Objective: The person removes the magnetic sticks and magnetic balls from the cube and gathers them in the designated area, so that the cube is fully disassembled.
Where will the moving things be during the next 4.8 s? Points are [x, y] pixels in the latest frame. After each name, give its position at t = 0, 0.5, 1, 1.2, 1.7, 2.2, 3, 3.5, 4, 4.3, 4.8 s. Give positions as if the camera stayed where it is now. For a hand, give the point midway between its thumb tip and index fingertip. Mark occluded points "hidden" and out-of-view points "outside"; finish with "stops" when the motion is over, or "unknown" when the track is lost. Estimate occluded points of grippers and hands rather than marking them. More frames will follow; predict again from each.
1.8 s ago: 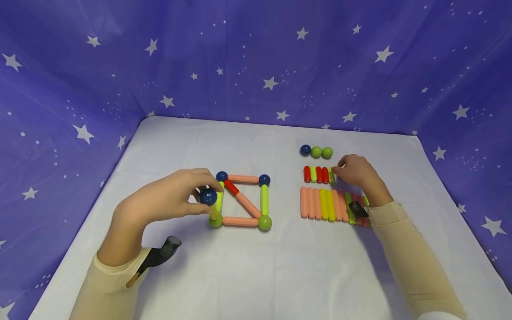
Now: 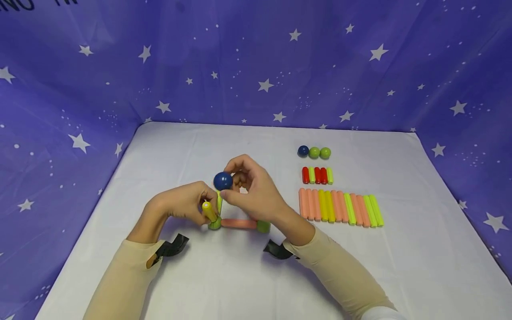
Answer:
dark blue magnetic ball: [223, 181] [297, 150] [338, 149] [336, 153] stops
long yellow magnetic stick: [209, 212] [211, 212] [213, 209] [212, 210] [215, 212] [220, 215] [237, 222] [323, 198] [375, 202] [387, 204] [382, 210]
left hand: [208, 221] [207, 221] [209, 218] [210, 219] [213, 222] [220, 224] stops
right hand: [222, 183] [295, 151] [338, 150] [337, 154] [337, 145] [239, 201] [236, 217] [318, 191] [372, 192] [384, 197] [384, 204]

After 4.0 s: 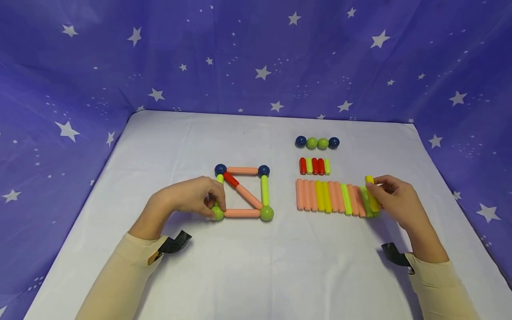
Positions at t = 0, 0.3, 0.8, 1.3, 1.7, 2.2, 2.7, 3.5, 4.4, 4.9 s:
long yellow magnetic stick: [373, 194] [385, 196] [379, 202] stops
green magnetic ball: [266, 213] [266, 213] [266, 213] [266, 213] [266, 213] [263, 211] [270, 207] [281, 199] [354, 142] [343, 142]
right hand: [370, 184] [382, 189] [381, 196] [357, 187] [274, 216] [256, 219] [256, 221] [269, 206] [350, 142] [343, 140]

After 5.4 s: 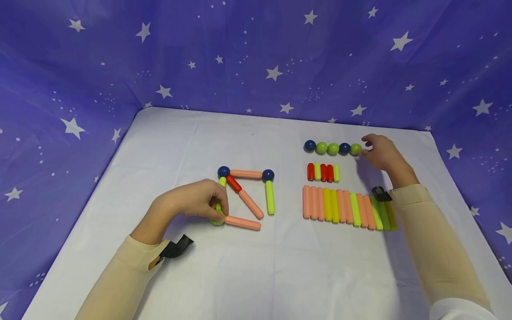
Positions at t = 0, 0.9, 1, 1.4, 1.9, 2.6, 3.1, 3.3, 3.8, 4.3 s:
long lime green magnetic stick: [270, 198] [272, 197] [276, 198] [337, 182] [402, 213] stops
long pink magnetic stick: [242, 223] [242, 223] [242, 223] [242, 223] [242, 223] [242, 223] [242, 223] [232, 218] [240, 232] [318, 194]
right hand: [360, 145] [268, 197] [273, 198] [336, 182] [402, 207] [346, 191] [253, 215] [238, 225] [243, 236] [318, 198]

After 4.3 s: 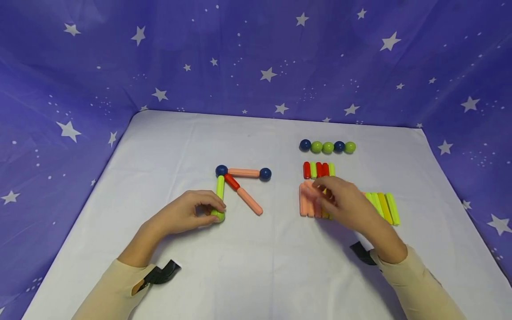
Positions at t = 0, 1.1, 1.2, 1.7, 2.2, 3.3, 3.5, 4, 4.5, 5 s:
long pink magnetic stick: [313, 190] hidden hidden [399, 208] stops
long pink magnetic stick: [250, 201] [250, 201] [250, 201] [250, 201] [245, 199] [289, 187] [319, 181] [398, 195] [406, 208] [406, 209]
right hand: [313, 195] [393, 195] [381, 191] [284, 191] [242, 199] [286, 186] [317, 179] [396, 188] [410, 205] [401, 192]

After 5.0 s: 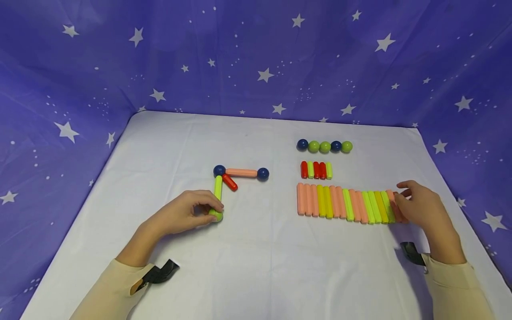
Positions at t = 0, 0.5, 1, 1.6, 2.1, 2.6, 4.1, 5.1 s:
dark blue magnetic ball: [262, 174] [262, 174] [262, 175] [261, 173] [283, 169] [352, 140] [358, 148] [358, 148]
short red magnetic stick: [230, 182] [230, 182] [230, 182] [230, 182] [230, 182] [230, 182] [230, 182] [254, 186]
right hand: [396, 190] [327, 174] [264, 175] [257, 178] [278, 170] [348, 139] [277, 160] [253, 186]

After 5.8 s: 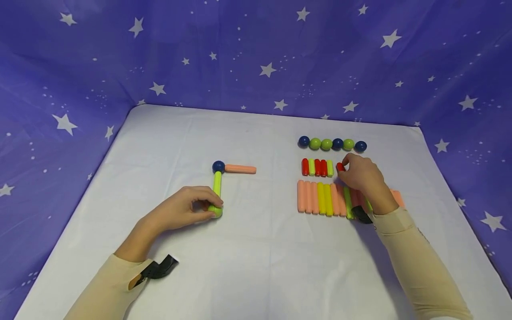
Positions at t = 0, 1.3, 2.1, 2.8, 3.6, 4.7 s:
long pink magnetic stick: [240, 168] [243, 178] [395, 181] [400, 192] [406, 206] [406, 206]
dark blue magnetic ball: [218, 166] [218, 166] [218, 166] [218, 166] [218, 166] [239, 179]
long lime green magnetic stick: [217, 186] [217, 186] [217, 186] [217, 186] [217, 186] [228, 194]
right hand: [341, 169] [241, 180] [391, 181] [398, 188] [292, 168] [236, 183]

